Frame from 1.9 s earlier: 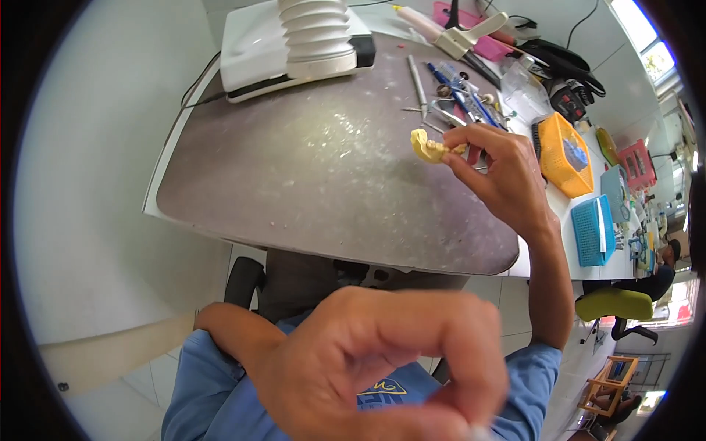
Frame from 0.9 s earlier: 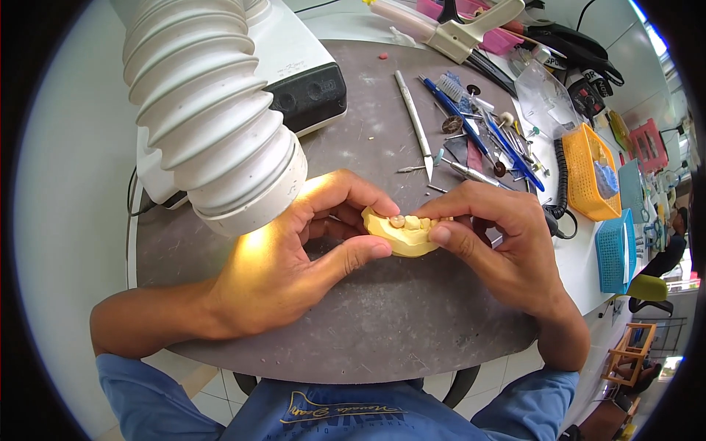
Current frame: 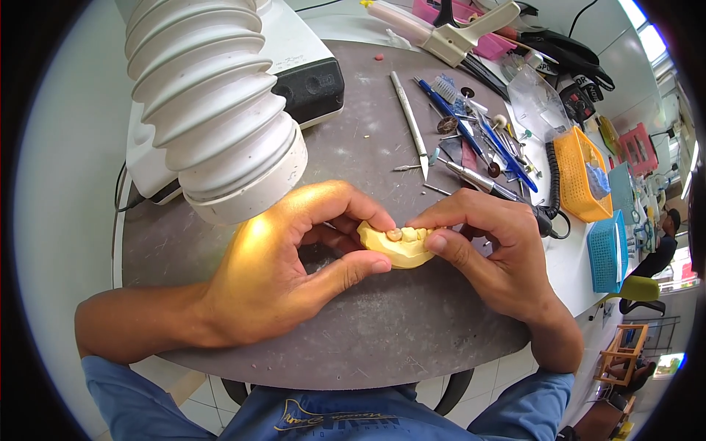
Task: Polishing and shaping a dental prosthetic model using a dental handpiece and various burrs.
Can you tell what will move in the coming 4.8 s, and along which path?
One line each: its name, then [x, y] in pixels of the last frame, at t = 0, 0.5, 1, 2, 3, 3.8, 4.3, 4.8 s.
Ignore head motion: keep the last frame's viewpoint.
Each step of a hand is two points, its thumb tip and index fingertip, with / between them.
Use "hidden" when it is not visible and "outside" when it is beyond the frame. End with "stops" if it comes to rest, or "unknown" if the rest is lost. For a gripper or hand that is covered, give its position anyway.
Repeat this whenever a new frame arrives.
yellow dental cast: [399, 246] [393, 247] [395, 238] [377, 231] stops
black and silver dental handpiece: [496, 191] [496, 191] [496, 191] [540, 192] [549, 282] [548, 294] [541, 285] [540, 286]
teal-tipped polishing burr: [436, 157] [436, 157] [436, 157] [505, 123] [562, 162] [495, 193] stops
thin metal burr: [513, 238] [513, 238] [513, 238] [513, 238] [513, 238] [512, 236] [537, 228] [580, 212]
small dental crown: [394, 234] [393, 246] [387, 244] [368, 247] stops
left hand: [383, 268]/[385, 230] [373, 276]/[385, 227] [367, 271]/[383, 222] [442, 369]/[486, 317] [551, 334]/[538, 309] [546, 341]/[531, 317] [546, 333]/[530, 313] [544, 333]/[528, 313]
right hand: [428, 240]/[417, 226] [423, 253]/[422, 230] [421, 257]/[422, 233] [531, 211]/[535, 186] [591, 241]/[572, 209] [518, 234]/[528, 224] [530, 224]/[535, 205] [585, 168]/[574, 160]

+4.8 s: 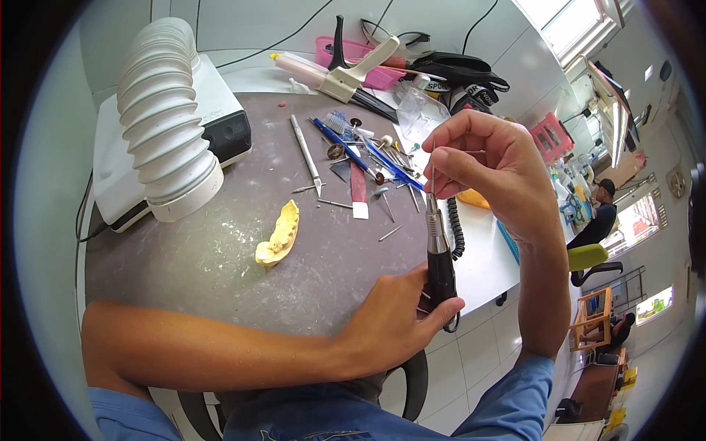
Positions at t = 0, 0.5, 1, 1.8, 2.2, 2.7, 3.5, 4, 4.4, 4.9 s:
yellow dental cast: [281, 235] [281, 235] [281, 235] [281, 235] [281, 235] [281, 235] [281, 235] [281, 235] [285, 230] [295, 247]
black and silver dental handpiece: [439, 262] [440, 264] [436, 258] [427, 243] [427, 237] [415, 218] [435, 260] [481, 341] [489, 243] [368, 252]
thin metal burr: [432, 183] [424, 187] [415, 187] [382, 179] [390, 172] [385, 169] [430, 323] [453, 435] [386, 322] [305, 165]
left hand: [460, 302]/[441, 291] [460, 301]/[443, 289] [462, 296]/[441, 289] [458, 275]/[439, 283] [458, 273]/[441, 281] [455, 271]/[440, 276] [452, 285]/[453, 255] [455, 305]/[506, 262] [284, 262]/[270, 223] [276, 265]/[274, 233]
right hand: [434, 151]/[429, 149] [427, 165]/[420, 168] [420, 171]/[418, 187] [384, 157]/[390, 177] [417, 150]/[414, 175] [412, 229]/[430, 231] [495, 350]/[410, 358] [503, 360]/[447, 388] [430, 200]/[409, 172] [299, 260]/[322, 212]

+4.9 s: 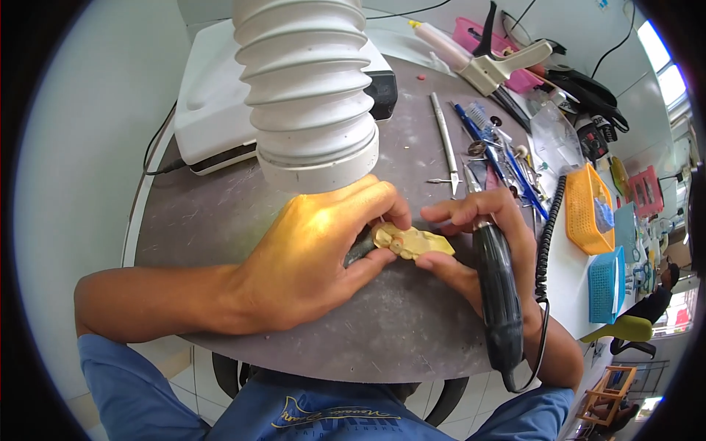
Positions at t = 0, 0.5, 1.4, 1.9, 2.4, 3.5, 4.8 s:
yellow dental cast: [415, 244] [419, 242] [431, 179] stops
black and silver dental handpiece: [496, 276] [494, 274] [543, 257] [513, 274] [511, 275] [502, 281] [499, 284]
thin metal burr: [463, 161] [463, 163] [447, 192] [391, 214] [388, 224] [388, 226] [388, 231]
small dental crown: [397, 241] [390, 230] [376, 209] [376, 215] [377, 220] [378, 226] [378, 231]
left hand: [389, 258]/[401, 223] [387, 265]/[401, 239] [369, 210]/[378, 196] [363, 221]/[370, 206] [363, 219]/[375, 208] [368, 227]/[376, 219] [364, 239]/[373, 226]
right hand: [416, 259]/[456, 214] [421, 262]/[458, 227] [474, 225]/[457, 185] [412, 251]/[438, 227] [406, 255]/[427, 233] [400, 252]/[417, 231] [408, 257]/[425, 236]

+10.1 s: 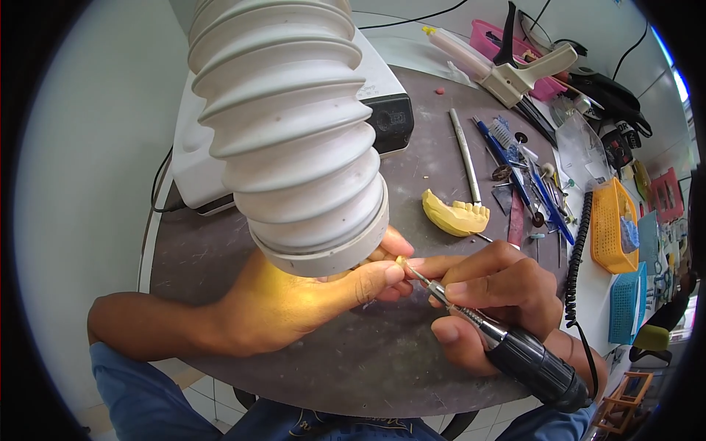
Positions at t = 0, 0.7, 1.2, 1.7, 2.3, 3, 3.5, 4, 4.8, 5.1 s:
black and silver dental handpiece: [516, 353] [523, 341] [520, 340] [507, 338] [503, 344] [503, 347] [519, 340] [510, 338] [512, 341] [516, 344]
thin metal burr: [414, 270] [411, 267] [406, 271] [399, 272] stops
small dental crown: [400, 262] [390, 260] [388, 267] [388, 270] [388, 271] [391, 269] [388, 264] [389, 268] [384, 265] [382, 265]
left hand: [390, 272]/[396, 246] [383, 261]/[389, 242] [381, 278]/[385, 253] [384, 282]/[386, 257] [379, 283]/[383, 258] [382, 285]/[385, 256] [383, 270]/[385, 252] [383, 276]/[387, 254] [378, 273]/[383, 251] [376, 274]/[378, 252]
right hand: [414, 325]/[450, 295] [425, 302]/[449, 283] [423, 306]/[444, 281] [415, 297]/[435, 284] [413, 301]/[435, 288] [410, 310]/[435, 285] [423, 308]/[447, 280] [416, 304]/[436, 279] [424, 299]/[443, 289] [424, 303]/[443, 290]

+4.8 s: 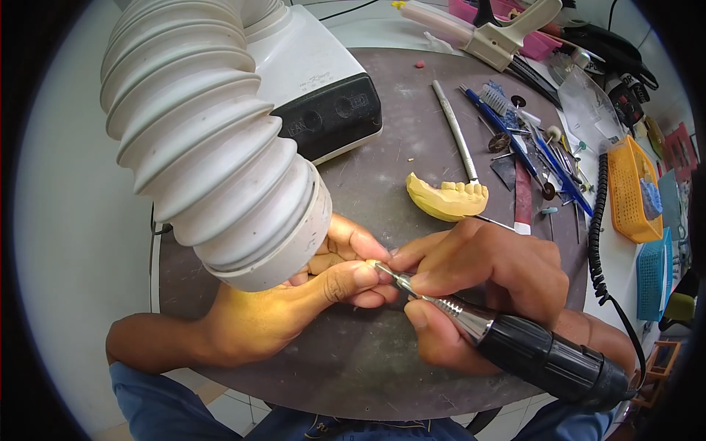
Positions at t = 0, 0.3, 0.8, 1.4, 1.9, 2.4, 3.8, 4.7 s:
right hand: [413, 299]/[430, 290] [413, 304]/[429, 291] [400, 306]/[417, 278] [398, 306]/[419, 281] [399, 310]/[421, 284] [401, 310]/[422, 282] [413, 299]/[429, 283] [408, 304]/[424, 283]

